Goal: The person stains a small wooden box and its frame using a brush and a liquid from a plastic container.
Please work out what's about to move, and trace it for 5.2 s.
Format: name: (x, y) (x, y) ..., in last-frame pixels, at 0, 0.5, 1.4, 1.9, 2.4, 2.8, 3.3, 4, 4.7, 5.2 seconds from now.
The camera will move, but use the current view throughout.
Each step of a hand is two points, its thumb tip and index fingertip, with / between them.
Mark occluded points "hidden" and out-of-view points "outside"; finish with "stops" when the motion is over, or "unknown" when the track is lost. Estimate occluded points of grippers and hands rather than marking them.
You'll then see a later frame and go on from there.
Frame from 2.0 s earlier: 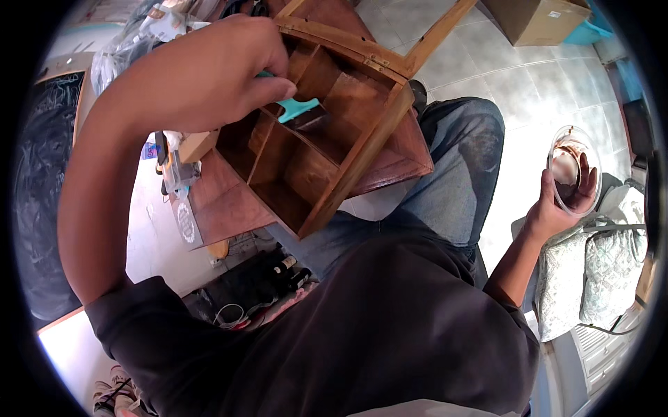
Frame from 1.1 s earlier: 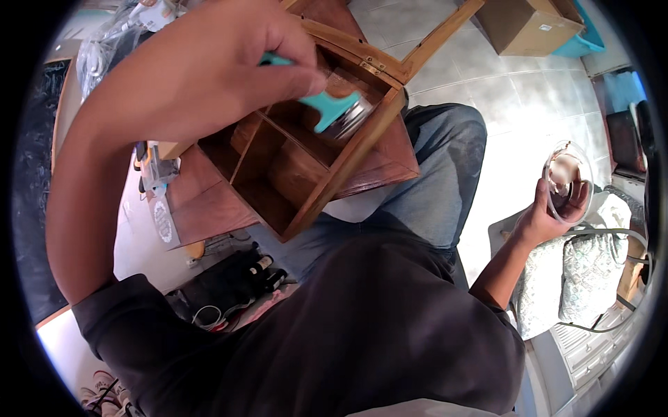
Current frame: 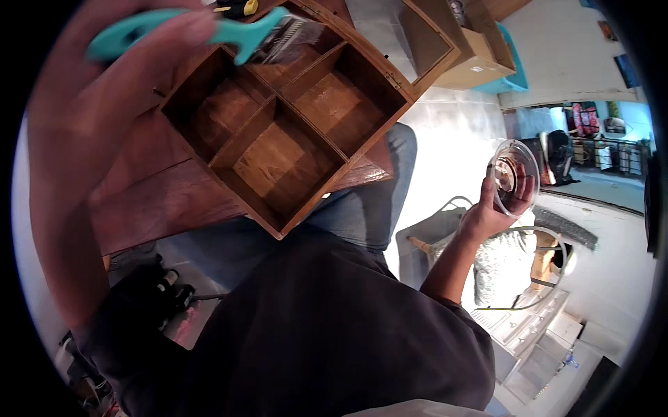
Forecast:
teal-handled paintbrush: (232, 33) (392, 25) outside (164, 29) (82, 102) (126, 141) (143, 191) (113, 175) (127, 164) (116, 186)
clear plastic stain container: (512, 178) (516, 189) (513, 184) (510, 182) (509, 183) (472, 173) (454, 157) (459, 170) (452, 145) (444, 143)
left hand: (194, 20)/(201, 15) (392, 30)/(377, 21) outside outside (61, 96)/(70, 94) (93, 182)/(104, 158) (97, 263)/(97, 219) (80, 228)/(87, 197) (89, 190)/(102, 175) (87, 215)/(99, 202)
right hand: (485, 177)/(530, 176) (490, 186)/(534, 189) (490, 182)/(528, 181) (483, 178)/(526, 176) (481, 183)/(528, 177) (452, 195)/(487, 150) (435, 190)/(465, 126) (440, 192)/(473, 141) (434, 174)/(465, 114) (450, 162)/(453, 105)

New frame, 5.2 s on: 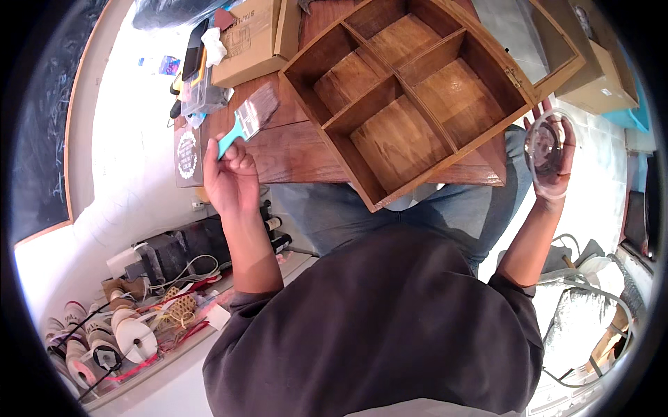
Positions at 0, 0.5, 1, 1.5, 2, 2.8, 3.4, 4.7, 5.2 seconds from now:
teal-handled paintbrush: (239, 127) (287, 156) (282, 150) (245, 101) (302, 156) (391, 195) (396, 200) (407, 163) (407, 36)
clear plastic stain container: (550, 152) (532, 160) (518, 172) (471, 209) (426, 243) (531, 252) (544, 252) (543, 258) (557, 250)
wooden compartment box with hinged lid: (400, 83) (401, 80) (398, 80) (371, 73) (352, 69) stops
left hand: (208, 144)/(221, 136) (237, 159)/(254, 153) (256, 163)/(267, 156) (230, 123)/(240, 113) (257, 192)/(262, 158) (343, 217)/(358, 202) (351, 214)/(380, 211) (363, 184)/(382, 177) (379, 18)/(382, 19)
right hand: (551, 174)/(563, 113) (520, 176)/(542, 117) (502, 216)/(527, 125) (460, 251)/(477, 163) (426, 274)/(433, 203) (532, 245)/(547, 202) (542, 268)/(563, 213) (536, 273)/(561, 221) (538, 287)/(575, 204)

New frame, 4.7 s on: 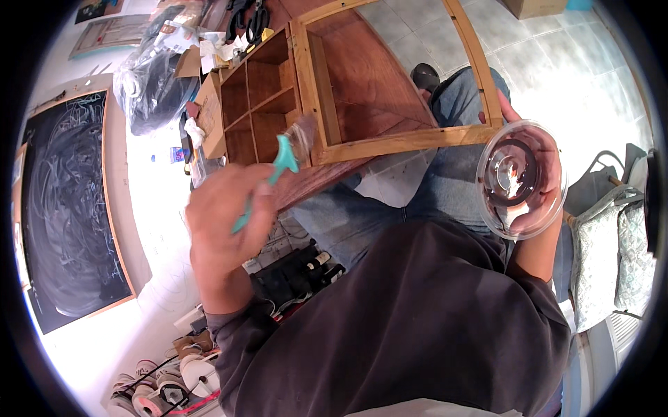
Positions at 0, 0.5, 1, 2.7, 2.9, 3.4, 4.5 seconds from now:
teal-handled paintbrush: (283, 160) (242, 80) (265, 57) (265, 132) (268, 112) (264, 71) (254, 48)
clear plastic stain container: (520, 179) (534, 160) (529, 131) (352, 84) (340, 81) (372, 55) (508, 56)
left hand: (255, 188)/(262, 177) (214, 88)/(225, 82) (235, 56)/(245, 57) (239, 147)/(238, 125) (247, 135)/(244, 112) (220, 85)/(240, 69) (236, 60)/(241, 51)
right hand: (519, 202)/(518, 124) (529, 218)/(530, 94) (520, 197)/(522, 68) (353, 142)/(354, 20) (343, 144)/(342, 14) (359, 115)/(387, 3) (478, 91)/(524, 25)

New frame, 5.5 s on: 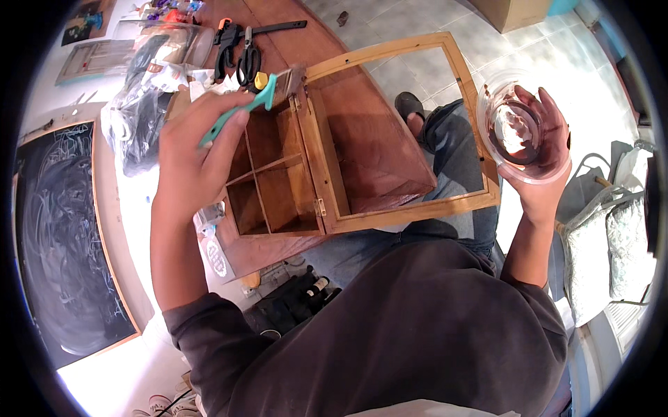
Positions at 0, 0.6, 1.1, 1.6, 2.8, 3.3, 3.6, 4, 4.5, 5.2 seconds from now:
teal-handled paintbrush: (262, 98) (257, 93) (265, 100) (260, 76) (261, 126) (288, 191) (278, 171) (267, 174) (279, 199) (278, 214)
clear plastic stain container: (521, 127) (512, 131) (546, 131) (552, 138) (564, 149) (570, 153) (576, 163) (585, 174) (587, 179) (593, 187)
wooden compartment box with hinged lid: (271, 167) (272, 166) (272, 170) (267, 177) (267, 184) (266, 188) (256, 198) (249, 205) (235, 219) (213, 235)
left hand: (245, 119)/(250, 105) (234, 83)/(245, 81) (242, 89)/(250, 89) (241, 75)/(248, 75) (242, 129)/(248, 119) (263, 189)/(271, 181) (256, 171)/(259, 163) (241, 170)/(251, 168) (260, 196)/(267, 191) (253, 207)/(262, 203)
right hand: (492, 161)/(540, 89) (500, 181)/(516, 94) (560, 212)/(540, 62) (591, 221)/(548, 55) (561, 246)/(572, 48) (594, 267)/(574, 57) (584, 274)/(585, 68) (565, 251)/(590, 71) (587, 281)/(601, 76) (555, 303)/(611, 95)

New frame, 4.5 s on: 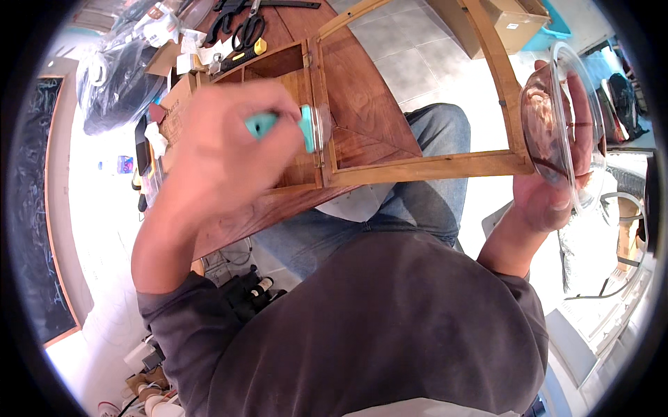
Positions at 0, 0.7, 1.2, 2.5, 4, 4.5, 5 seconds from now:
teal-handled paintbrush: (301, 127) (293, 145) (279, 113) (295, 126) (325, 119) (333, 60) (299, 66)
clear plastic stain container: (563, 127) (564, 129) (563, 139) (557, 138) (538, 155) (541, 157) (552, 155)
wooden compartment box with hinged lid: (266, 123) (258, 122) (267, 135) (277, 120) (280, 128) (274, 124) (269, 125)
left hand: (281, 120)/(288, 118) (265, 134)/(275, 133) (268, 115)/(270, 107) (273, 115)/(282, 113) (317, 99)/(314, 100) (339, 37)/(328, 35) (287, 61)/(290, 62)
right hand: (583, 173)/(568, 74) (568, 191)/(575, 84) (567, 197)/(580, 88) (561, 166)/(572, 94) (563, 190)/(571, 103) (536, 195)/(569, 99) (510, 219)/(571, 107)

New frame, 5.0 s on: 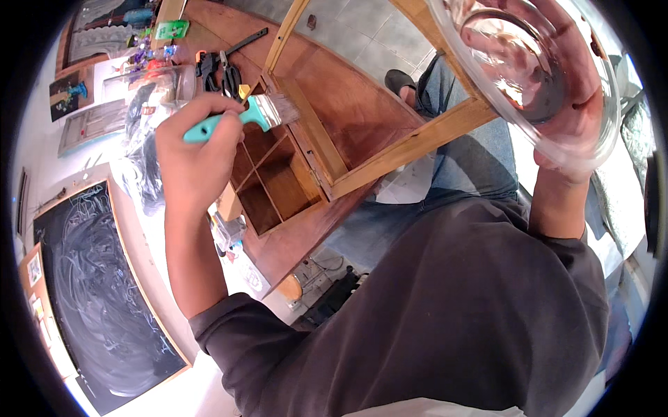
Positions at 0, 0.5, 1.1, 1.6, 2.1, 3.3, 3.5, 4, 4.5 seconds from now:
teal-handled paintbrush: (248, 116) (284, 201) (299, 211) (302, 204) (238, 219) (255, 305) (251, 263) (268, 161) (254, 146)
clear plastic stain container: (523, 68) (517, 53) (513, 65) (500, 83) (480, 206) (256, 249) (256, 249) (256, 249) hidden
left hand: (234, 120)/(240, 117) (266, 219)/(267, 210) (285, 231)/(286, 218) (282, 225)/(285, 210) (211, 245)/(214, 228) (255, 328)/(249, 314) (246, 294)/(240, 270) (247, 175)/(253, 165) (231, 161)/(239, 154)
right hand: (491, 196)/outside (542, 141)/(510, 5) (535, 97)/(517, 15) (522, 109)/(495, 29) (491, 260)/(480, 140) (361, 387)/(340, 388) outside unknown

